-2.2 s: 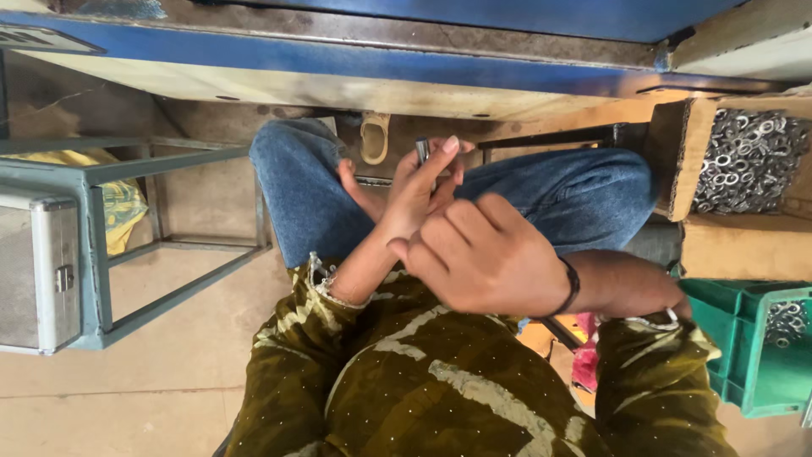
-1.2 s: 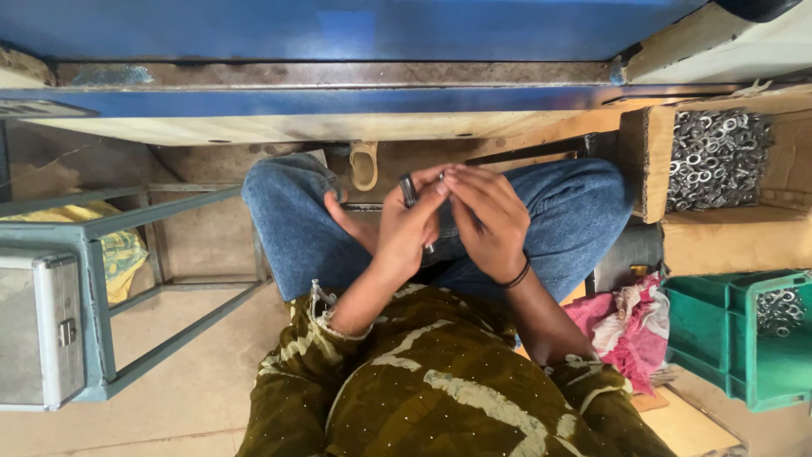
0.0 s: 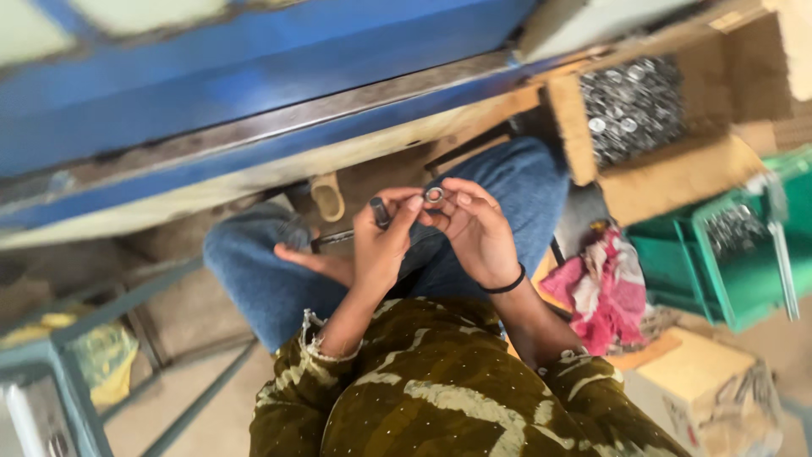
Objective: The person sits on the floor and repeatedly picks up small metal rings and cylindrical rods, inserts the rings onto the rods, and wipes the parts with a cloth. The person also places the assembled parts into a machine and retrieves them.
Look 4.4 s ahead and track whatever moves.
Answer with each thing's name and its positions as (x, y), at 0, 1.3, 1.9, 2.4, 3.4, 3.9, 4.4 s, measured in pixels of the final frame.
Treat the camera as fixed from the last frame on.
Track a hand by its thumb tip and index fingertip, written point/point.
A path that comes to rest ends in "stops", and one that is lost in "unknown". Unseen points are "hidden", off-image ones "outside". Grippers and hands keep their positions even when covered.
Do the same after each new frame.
cylindrical steel rod: (381, 216) (328, 283) (317, 375) (321, 318) (556, 191) (573, 187) (546, 178)
small metal ring: (434, 196) (358, 245) (320, 317) (351, 281) (605, 198) (615, 192) (629, 168)
left hand: (415, 204)/(419, 195) (347, 263)/(350, 252) (305, 350)/(309, 340) (321, 287)/(332, 271) (603, 194)/(603, 189) (617, 189)/(616, 187) (595, 178)/(593, 168)
right hand: (465, 200)/(451, 187) (442, 212)/(375, 229) (389, 249)/(336, 283) (390, 276)/(361, 263) (615, 211)/(613, 192) (619, 206)/(619, 191) (721, 211)/(664, 175)

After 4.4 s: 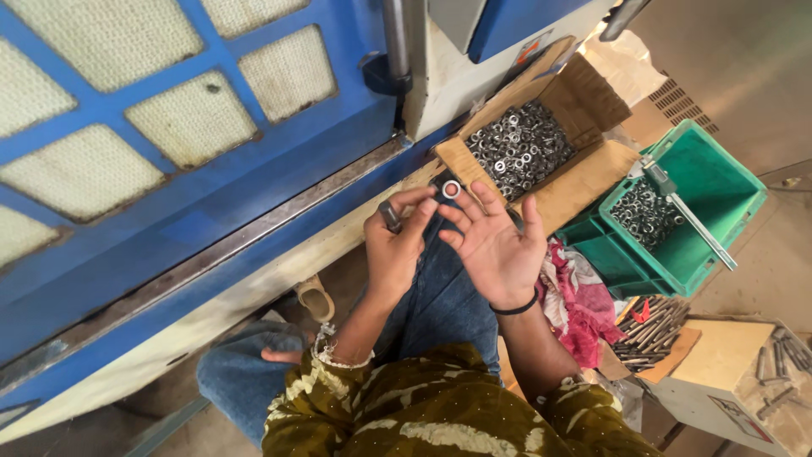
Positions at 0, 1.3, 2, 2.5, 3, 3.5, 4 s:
cylindrical steel rod: (392, 220) (345, 252) (315, 266) (293, 274) (299, 274) (306, 274) (355, 236)
small metal ring: (450, 189) (403, 246) (368, 241) (347, 246) (354, 240) (367, 239) (399, 206)
left hand: (426, 207)/(428, 199) (379, 239)/(383, 235) (346, 247)/(354, 234) (321, 251)/(331, 241) (330, 250)/(334, 240) (343, 250)/(346, 236) (384, 215)/(393, 221)
right hand: (533, 196)/(474, 186) (423, 240)/(410, 232) (390, 239)/(378, 225) (380, 236)/(360, 228) (388, 232)/(377, 225) (394, 235)/(382, 226) (426, 213)/(414, 206)

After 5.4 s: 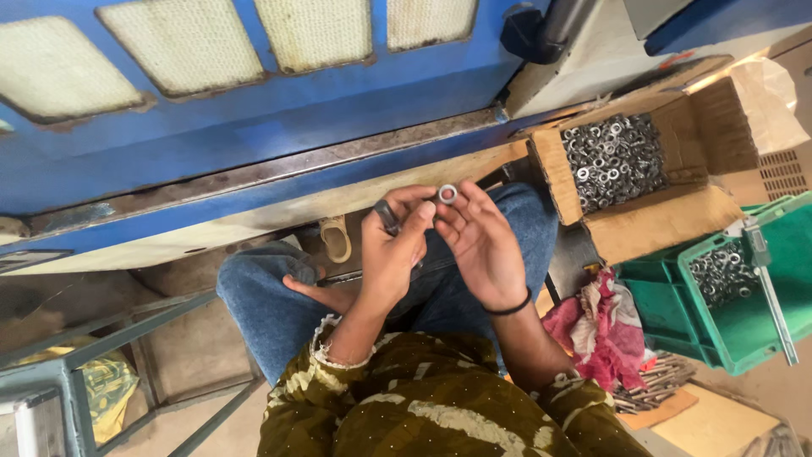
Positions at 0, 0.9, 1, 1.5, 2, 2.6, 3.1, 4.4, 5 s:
cylindrical steel rod: (387, 218) (405, 218) (415, 202) (517, 32) (501, 34) (157, 94) outside outside outside
small metal ring: (447, 194) (454, 208) (460, 194) (507, 225) (494, 217) (287, 133) hidden hidden hidden
blue sliding machine door with windows: (228, 70) (228, 70) (228, 70) (228, 70) (225, 49) (40, 118) outside outside outside
left hand: (426, 208)/(431, 196) (440, 207)/(444, 199) (444, 187)/(446, 183) (562, 9)/(568, 48) (538, 2)/(531, 37) (155, 50)/(215, 100) outside outside outside
right hand: (477, 207)/(463, 188) (471, 211)/(467, 200) (486, 196)/(475, 191) (621, 227)/(536, 210) (584, 209)/(507, 200) (355, 137)/(304, 112) (147, 16)/outside outside (124, 5)/outside

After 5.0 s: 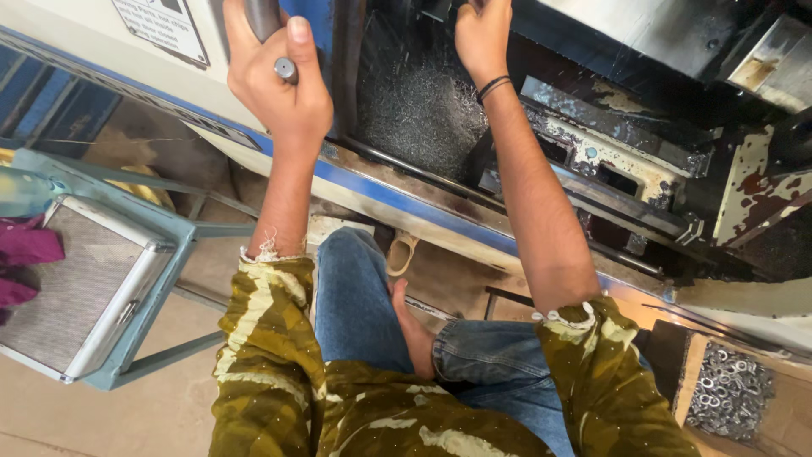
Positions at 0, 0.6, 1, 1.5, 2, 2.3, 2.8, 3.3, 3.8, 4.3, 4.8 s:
cylindrical steel rod: (285, 70) (437, 134) (592, 214) (777, 292) (794, 323) (760, 348) (495, 317) (466, 308) (476, 317) (592, 427) outside
small metal ring: hidden hidden (689, 215) outside outside (788, 384) (575, 316) (498, 301) (507, 307) (633, 445) hidden
blue sliding machine door with windows: (311, 32) (344, 48) (394, 30) (478, 51) (486, 64) (466, 140) stops
left hand: (299, 22)/(307, 51) (473, 98)/(456, 115) (653, 199)/(614, 218) outside/(751, 302) outside/(793, 338) outside/(783, 377) (517, 289)/(510, 296) (464, 276)/(481, 293) (483, 290)/(491, 306) (620, 409)/(614, 424) outside
right hand: (469, 2)/outside outside (678, 190)/(688, 192) outside outside (799, 400)/(792, 381) (587, 322)/(575, 321) (506, 299)/(502, 289) (512, 308)/(510, 298) (635, 452)/(647, 450) outside

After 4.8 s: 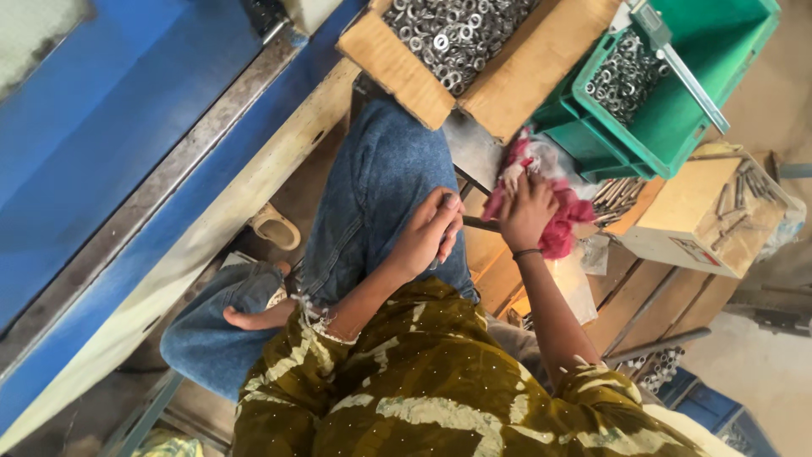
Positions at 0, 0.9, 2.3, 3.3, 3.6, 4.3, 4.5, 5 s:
cylindrical steel rod: (448, 218) (272, 269) (263, 266) (263, 280) (303, 258) (408, 198) (425, 196) (288, 263)
pink and white cloth: (543, 197) (265, 259) (291, 258) (284, 266) (242, 288) (560, 147) (502, 179) (503, 222)
left hand: (454, 199)/(460, 214) (284, 253)/(246, 234) (257, 248)/(254, 241) (270, 262)/(277, 258) (240, 282)/(221, 272) (413, 170)/(433, 164) (432, 173)/(447, 163) (267, 252)/(300, 245)
right hand: (511, 194)/(526, 173) (253, 234)/(254, 246) (298, 204)/(288, 215) (296, 265)/(285, 251) (316, 230)/(310, 221) (548, 170)/(558, 149) (532, 163)/(554, 139) (303, 214)/(281, 206)

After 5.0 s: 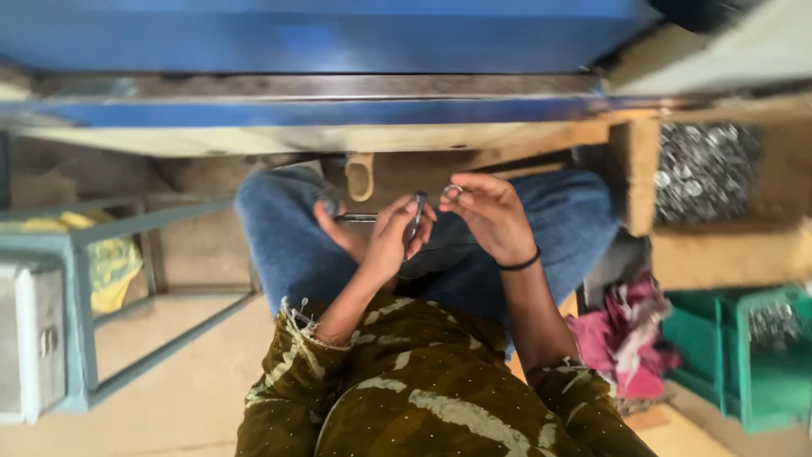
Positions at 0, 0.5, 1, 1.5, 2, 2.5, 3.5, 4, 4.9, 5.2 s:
cylindrical steel rod: (414, 221) (381, 197) (394, 198) (401, 185) (411, 194) (426, 211) (436, 242) (438, 244) (432, 224) (429, 221)
small metal ring: (453, 193) (400, 185) (401, 195) (410, 182) (415, 193) (427, 209) (436, 241) (438, 244) (431, 229) (428, 227)
left hand: (410, 200)/(431, 215) (383, 198)/(387, 196) (383, 193)/(392, 200) (391, 179)/(397, 182) (403, 186)/(403, 210) (418, 205)/(421, 227) (430, 244)/(440, 250) (429, 244)/(437, 252) (421, 216)/(441, 229) (415, 214)/(439, 220)
right hand: (467, 197)/(457, 179) (411, 191)/(404, 173) (408, 200)/(401, 184) (420, 187)/(411, 171) (420, 204)/(414, 179) (437, 208)/(411, 180) (448, 232)/(405, 190) (450, 234)/(408, 198) (444, 220)/(407, 200) (442, 222)/(412, 203)

